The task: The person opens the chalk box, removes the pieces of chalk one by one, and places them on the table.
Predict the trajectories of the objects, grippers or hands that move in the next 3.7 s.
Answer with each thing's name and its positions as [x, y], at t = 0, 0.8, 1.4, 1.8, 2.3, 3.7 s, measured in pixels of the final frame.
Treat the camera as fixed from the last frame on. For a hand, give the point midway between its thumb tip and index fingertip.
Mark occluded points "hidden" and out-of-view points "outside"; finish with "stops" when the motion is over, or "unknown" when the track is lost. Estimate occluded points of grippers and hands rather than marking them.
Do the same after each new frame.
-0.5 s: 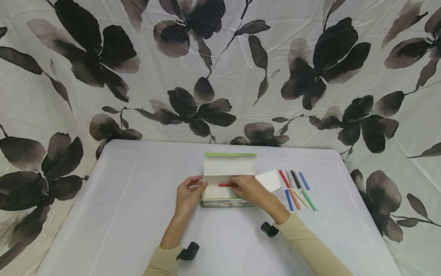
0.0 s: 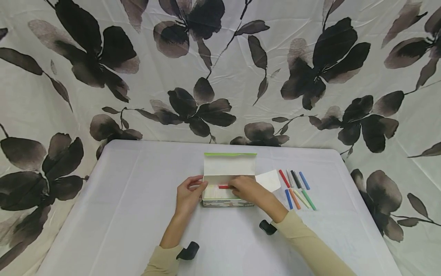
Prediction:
red chalk stick: [227, 186] [227, 188] [245, 174] [262, 168] [284, 166] [317, 198]
right hand: [224, 189] [226, 186] [240, 177] [256, 170] [278, 167] [309, 196]

